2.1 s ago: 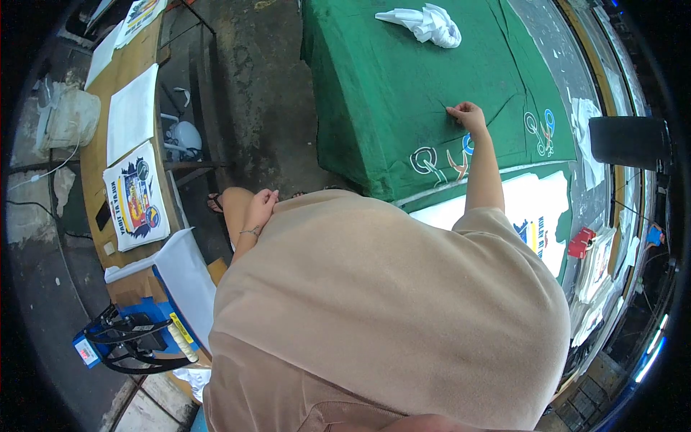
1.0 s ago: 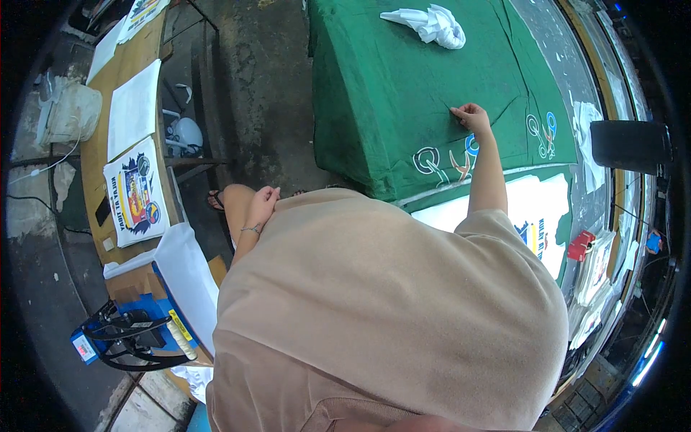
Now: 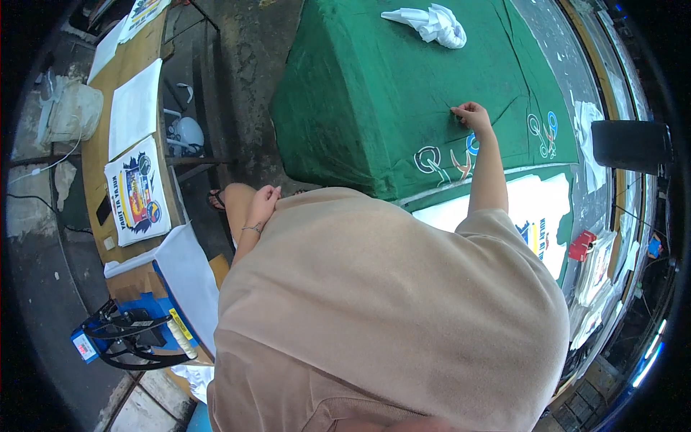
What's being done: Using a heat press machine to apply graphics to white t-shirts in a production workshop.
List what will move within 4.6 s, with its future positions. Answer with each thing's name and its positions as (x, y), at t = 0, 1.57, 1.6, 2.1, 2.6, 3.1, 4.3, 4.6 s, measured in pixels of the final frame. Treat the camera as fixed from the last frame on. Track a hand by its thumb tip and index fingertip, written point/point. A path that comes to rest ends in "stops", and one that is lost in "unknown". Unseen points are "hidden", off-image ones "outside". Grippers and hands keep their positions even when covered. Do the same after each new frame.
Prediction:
right hand: (453, 109)/(460, 110) (371, 79)/(370, 60) (372, 79)/(370, 60) unknown

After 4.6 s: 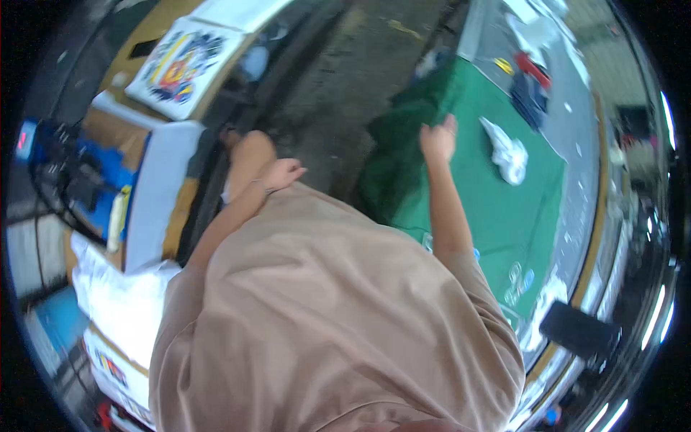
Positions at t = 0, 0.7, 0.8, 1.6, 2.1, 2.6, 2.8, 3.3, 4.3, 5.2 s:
left hand: (307, 170)/(298, 175) (311, 168)/(304, 170) (310, 168)/(304, 170) (283, 163)/(278, 147) (284, 165)/(278, 148) (285, 166)/(280, 150) stops

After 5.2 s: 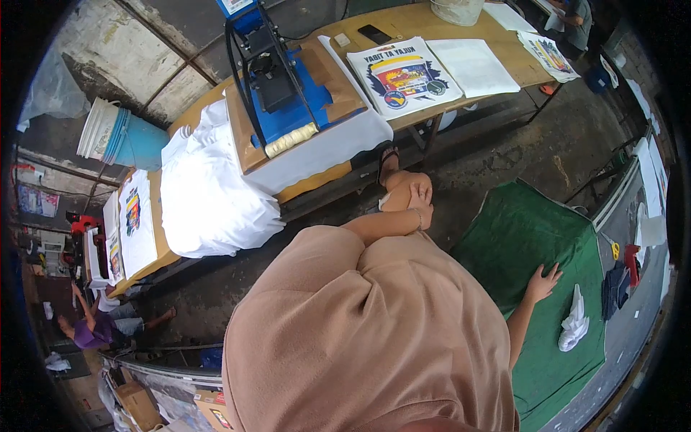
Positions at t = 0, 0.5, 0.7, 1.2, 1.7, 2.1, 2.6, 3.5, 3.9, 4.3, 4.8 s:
blue heat press lid with handle: (288, 97) (288, 97) (288, 97) (288, 97) (288, 97) (288, 97) (288, 97) (269, 86) (265, 81) (260, 50) (260, 50)
white transfer paper sheet: hidden hidden hidden hidden hidden hidden hidden hidden hidden (295, 118) (442, 56)

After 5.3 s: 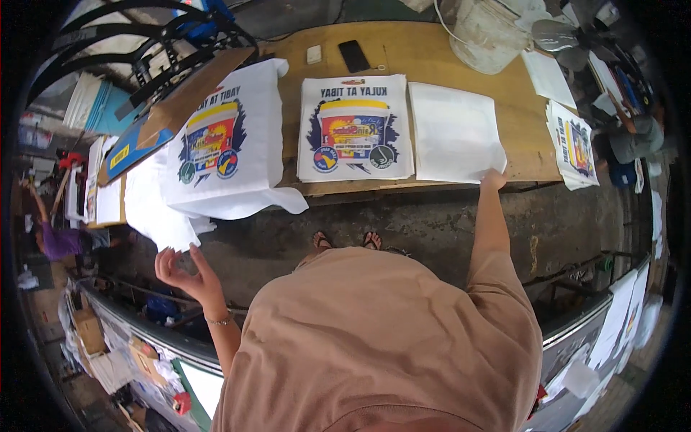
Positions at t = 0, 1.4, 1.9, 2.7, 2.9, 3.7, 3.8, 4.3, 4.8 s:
white shirt with printed graphic: (225, 146) (144, 370) outside outside outside (226, 418) (227, 417) (232, 413) (206, 411)
left hand: (189, 249)/(168, 253) (181, 408)/(176, 398) outside outside outside (291, 398)/(299, 403) (292, 394)/(301, 400) (282, 399)/(282, 407) (200, 369)/(198, 368)
right hand: (491, 168)/(499, 165) (130, 234)/(126, 224) (124, 410)/(128, 410) outside (183, 425)/(188, 424) (187, 369)/(188, 373) (187, 366)/(188, 370) (181, 345)/(181, 349) (188, 283)/(188, 280)

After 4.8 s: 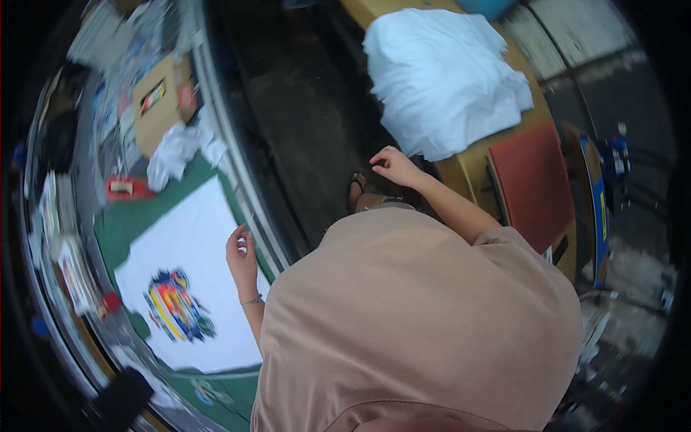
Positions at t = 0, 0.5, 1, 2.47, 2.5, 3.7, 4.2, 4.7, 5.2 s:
plain white shirt: (443, 81) (447, 77) (451, 65) (535, 221) (529, 216) (530, 207) (501, 200) (515, 209) (512, 206)
left hand: (251, 235)/(245, 226) (366, 96)/(366, 89) (403, 19)/(399, 19) (520, 103)/(521, 91) (518, 108)/(521, 96) (542, 108)/(542, 115) (516, 101)/(513, 105) (486, 129)/(480, 137) (459, 136)/(458, 145)
right hand: (375, 169)/(374, 163) (480, 105)/(484, 107) (499, 121)/(503, 124) (557, 279)/(557, 280) (555, 271)/(555, 273) (569, 249)/(568, 243) (567, 232)/(565, 230) (518, 263)/(507, 254) (507, 258)/(505, 263)

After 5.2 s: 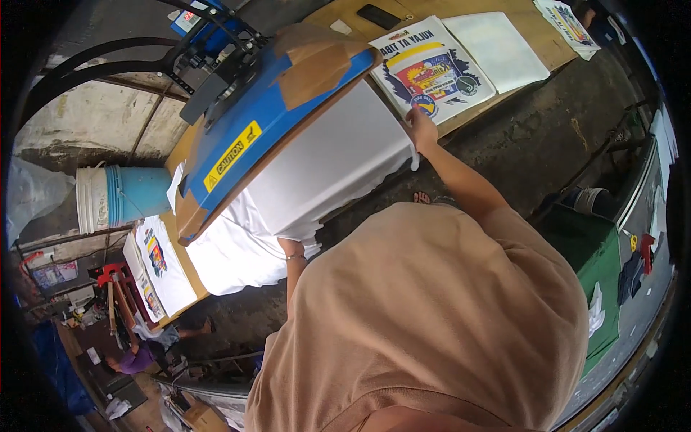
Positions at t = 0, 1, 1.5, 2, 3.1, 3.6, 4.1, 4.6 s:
plain white shirt: (329, 162) (346, 190) (346, 190) (346, 190) (346, 190) (346, 190) (338, 186) (336, 196)
transfer sheet with colorful mirrored graphic: (430, 72) (453, 110) (322, 146) (318, 132) (314, 127) (320, 126) (322, 133) (322, 133)
left hand: (282, 222)/(292, 216) (396, 133)/(397, 132) (285, 173)/(255, 172) (278, 156)/(269, 147) (260, 120)/(246, 112) (262, 121)/(248, 112) (250, 176)/(267, 178) (246, 208)/(240, 197)
right hand: (402, 123)/(411, 121) (519, 136)/(520, 120) (388, 135)/(378, 105) (368, 123)/(363, 101) (337, 97)/(332, 79) unknown

